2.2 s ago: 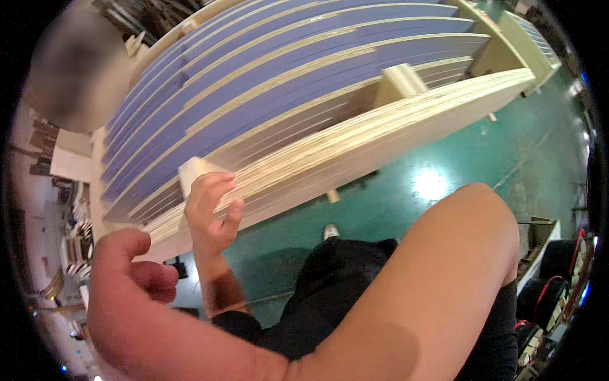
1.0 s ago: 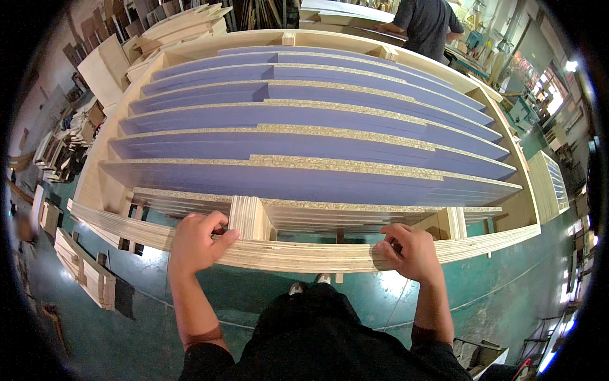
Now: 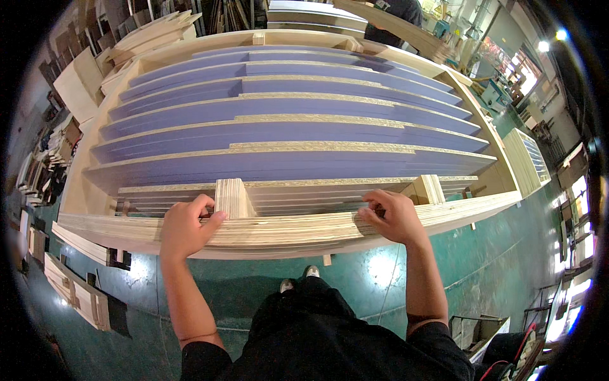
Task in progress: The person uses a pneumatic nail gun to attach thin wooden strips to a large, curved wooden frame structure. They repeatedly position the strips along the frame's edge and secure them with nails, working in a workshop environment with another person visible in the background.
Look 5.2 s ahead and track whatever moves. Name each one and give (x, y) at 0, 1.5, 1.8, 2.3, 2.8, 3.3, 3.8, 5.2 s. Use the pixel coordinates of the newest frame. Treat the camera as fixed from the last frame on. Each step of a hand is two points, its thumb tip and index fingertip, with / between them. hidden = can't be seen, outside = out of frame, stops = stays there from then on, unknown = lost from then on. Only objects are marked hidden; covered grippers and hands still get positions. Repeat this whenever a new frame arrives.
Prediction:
left hand: (223, 214)/(211, 210) (221, 214)/(208, 209) (216, 214)/(205, 209) (212, 214)/(202, 211) stops

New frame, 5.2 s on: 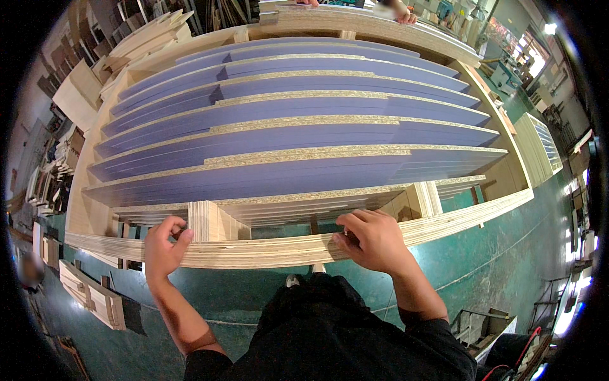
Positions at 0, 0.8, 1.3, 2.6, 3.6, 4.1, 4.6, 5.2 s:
long lavender-faced particleboard slat: hidden (347, 51) (292, 116) (274, 184) (313, 180) (299, 184) (267, 186) (267, 186)
long lavender-faced particleboard slat: hidden hidden hidden hidden hidden hidden (247, 146) (239, 164)
left hand: (189, 232)/(181, 228) (187, 226)/(179, 221) (225, 199)/(214, 166) (232, 209)/(225, 198) (210, 208)/(201, 196) (221, 206)/(212, 193) (225, 211)/(217, 193) (231, 206)/(221, 194)
right hand: (338, 237)/(345, 227) (383, 71)/(369, 45) (384, 144)/(388, 132) (318, 201)/(318, 183) (385, 190)/(384, 178) (392, 191)/(391, 178) (381, 178)/(377, 160) (377, 147)/(371, 132)

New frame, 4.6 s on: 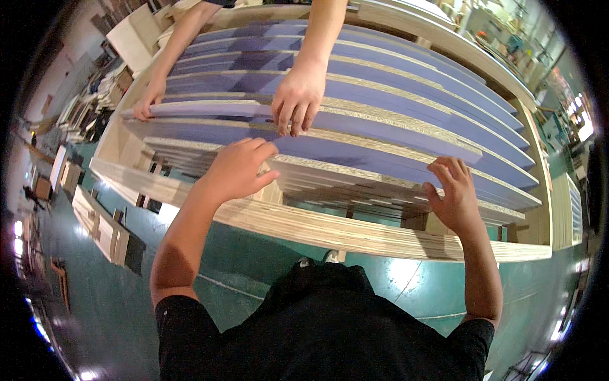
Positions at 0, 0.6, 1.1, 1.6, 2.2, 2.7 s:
long lavender-faced particleboard slat: (314, 118) (297, 134) (301, 122) (322, 131) (341, 135) (337, 139)
left hand: (275, 175)/(271, 155) (281, 171)/(274, 158) (277, 154)/(269, 141) (221, 134)/(224, 121) (215, 134)/(218, 116) (215, 133)/(216, 121)
right hand: (430, 186)/(431, 167) (431, 157)/(429, 141) (428, 160)/(425, 148) (421, 162)/(420, 151) (424, 158)/(424, 141) (461, 204)/(466, 197)

